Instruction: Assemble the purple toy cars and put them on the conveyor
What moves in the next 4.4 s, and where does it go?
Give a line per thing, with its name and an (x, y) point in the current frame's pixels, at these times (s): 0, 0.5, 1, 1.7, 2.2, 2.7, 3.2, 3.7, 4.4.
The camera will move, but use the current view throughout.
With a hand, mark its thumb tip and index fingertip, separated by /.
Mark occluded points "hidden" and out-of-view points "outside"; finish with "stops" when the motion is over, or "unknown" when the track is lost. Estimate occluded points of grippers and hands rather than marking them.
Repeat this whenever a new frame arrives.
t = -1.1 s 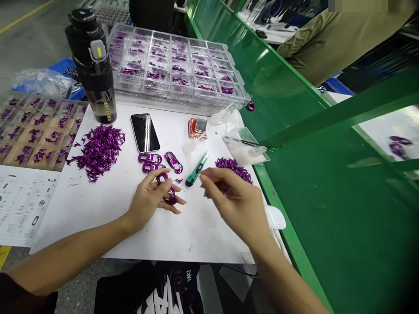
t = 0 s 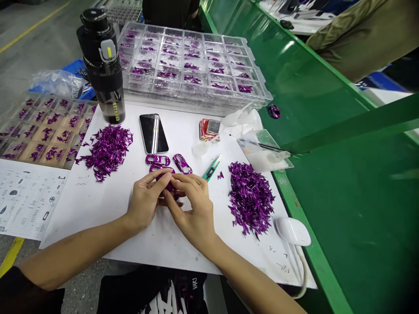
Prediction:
white glue bottle: (200, 149) (200, 149) (200, 149) (197, 156) (262, 209) (236, 231) (236, 227) (210, 155) (199, 151)
purple toy car body: (169, 186) (168, 192) (192, 258) (183, 208) (171, 190) (172, 189) (172, 190) (171, 190) (172, 196)
left hand: (171, 173)/(171, 170) (173, 181)/(174, 177) (195, 274)/(188, 219) (198, 221)/(195, 195) (187, 197)/(181, 177) (192, 200)/(180, 176) (191, 198)/(181, 177) (182, 195)/(181, 177) (189, 199)/(182, 183)
right hand: (167, 191)/(167, 182) (167, 191)/(162, 188) (198, 263)/(196, 233) (190, 151)/(197, 147) (244, 183)/(262, 203) (215, 215)/(224, 234) (212, 214)/(223, 233) (204, 152)/(209, 150) (123, 149)/(123, 150)

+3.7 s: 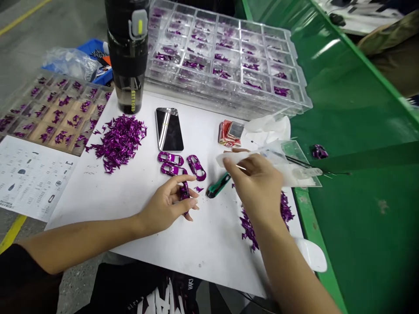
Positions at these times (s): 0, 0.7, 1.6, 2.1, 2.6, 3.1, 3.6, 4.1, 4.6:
white glue bottle: (230, 160) (217, 154) stops
purple toy car body: (184, 193) (180, 200) (178, 197) (193, 203) (191, 203) (194, 208) (187, 208) (190, 202) (189, 201)
thin needle applicator: hidden hidden hidden hidden hidden hidden (358, 176) (216, 194) (225, 194)
tiny purple car part: hidden (133, 144) (201, 192) (204, 193) (192, 196) hidden hidden hidden hidden
left hand: (197, 200)/(195, 180) (205, 206)/(197, 187) (195, 192)/(191, 175) (204, 214)/(203, 188) (195, 209)/(201, 189) (200, 218)/(196, 176) (185, 208)/(195, 199) (181, 204)/(194, 195) (187, 206)/(192, 197)
right hand: (226, 156)/(231, 154) (135, 142)/(135, 142) (201, 196)/(203, 187) (207, 207)/(205, 196) (192, 207)/(189, 199) (197, 211)/(192, 191) (380, 164)/(388, 156) (227, 187)/(235, 179) (240, 192)/(252, 183)

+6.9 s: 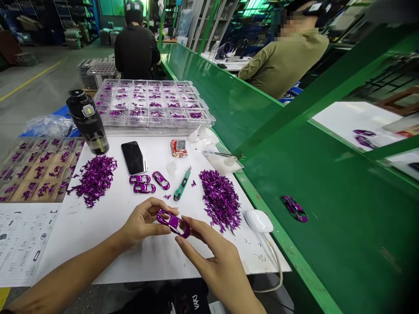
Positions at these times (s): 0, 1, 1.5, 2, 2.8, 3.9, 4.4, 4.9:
white glue bottle: (172, 167) (172, 167) (172, 167) (170, 167) (200, 215) (197, 176) (172, 168) (172, 168)
purple toy car body: (174, 223) outside hidden hidden hidden hidden hidden hidden
purple toy car body: (295, 208) (304, 224) (191, 223) (150, 209) (147, 193) (146, 196) (148, 201) (146, 204)
right hand: (181, 235)/(182, 217) (330, 220)/(333, 232) (196, 229)/(189, 219) (167, 167)/(169, 162) (181, 202)/(187, 217) (184, 168)/(186, 162) (193, 176)/(196, 176) (190, 179)/(191, 177)

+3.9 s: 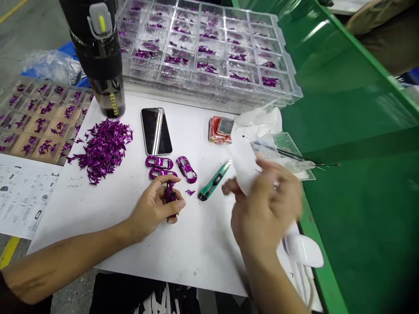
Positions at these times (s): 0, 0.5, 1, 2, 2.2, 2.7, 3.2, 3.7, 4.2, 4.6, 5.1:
white glue bottle: (247, 177) (203, 154) stops
purple toy car body: (170, 196) (172, 206) (170, 210) (172, 200) (170, 200) (173, 205) (169, 260) (165, 313) (158, 289) (155, 288) outside
tiny purple car part: hidden (246, 175) (244, 181) (177, 187) hidden hidden hidden hidden hidden hidden hidden
left hand: (189, 202)/(179, 183) (187, 201)/(179, 184) (193, 212)/(176, 186) (174, 184)/(175, 180) (172, 182)/(174, 178) (177, 188)/(178, 182) (191, 241)/(202, 204) outside/(172, 298) (173, 313)/(169, 299) (168, 313)/(170, 281) outside/(176, 306)
right hand: (240, 166)/(241, 154) (243, 176)/(242, 175) (238, 182)/(239, 178) (180, 199)/(174, 187) (170, 200)/(170, 186) (167, 195)/(166, 188) (181, 224)/(187, 201) (171, 304)/(165, 281) (157, 246)/(154, 245) (145, 222)/(151, 236) (187, 232)/(186, 231)

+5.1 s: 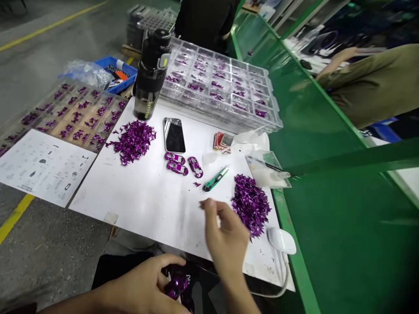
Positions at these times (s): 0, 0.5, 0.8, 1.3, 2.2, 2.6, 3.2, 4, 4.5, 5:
white glue bottle: (211, 157) (217, 155) (262, 188) (235, 213) (261, 190) (217, 155) stops
purple toy car body: (177, 283) (194, 193) (188, 179) (185, 174) (184, 173) (184, 179) (185, 183) (184, 174) (186, 171) (189, 177)
tiny purple car part: hidden hidden hidden hidden hidden hidden (154, 137) (192, 168) (191, 168) hidden
left hand: outside/(187, 265) (213, 192)/(203, 180) (202, 176)/(193, 166) (202, 181)/(192, 166) (198, 177)/(191, 166) (196, 176)/(191, 168) (196, 185)/(192, 177) (193, 172)/(188, 164) (192, 179)/(192, 168) (196, 186)/(190, 156)
right hand: (206, 198)/(202, 203) (224, 147)/(218, 147) (258, 163)/(262, 178) (223, 192)/(226, 208) (263, 166)/(239, 164) (213, 155)/(220, 158) (155, 138)/(154, 142) (198, 174)/(192, 166) (192, 174)/(188, 168) (192, 178)/(189, 163)

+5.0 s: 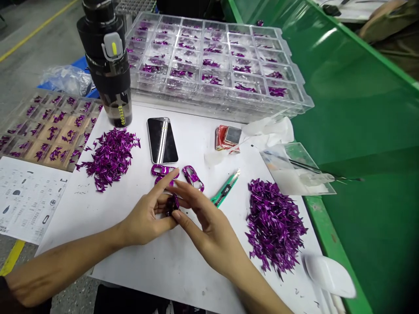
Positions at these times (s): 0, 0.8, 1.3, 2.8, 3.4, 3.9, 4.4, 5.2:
purple toy car body: (172, 205) (169, 214) (171, 212) (170, 213) (172, 201) (177, 204) (173, 200) (351, 247)
left hand: (183, 218)/(176, 171) (179, 217)/(180, 205) (170, 213)/(178, 204) (178, 217)/(184, 203) (179, 206)/(176, 185) (184, 208)/(175, 184) (183, 207)/(177, 187) (168, 197)/(177, 181)
right hand: (176, 208)/(171, 187) (367, 171)/(361, 161) unknown

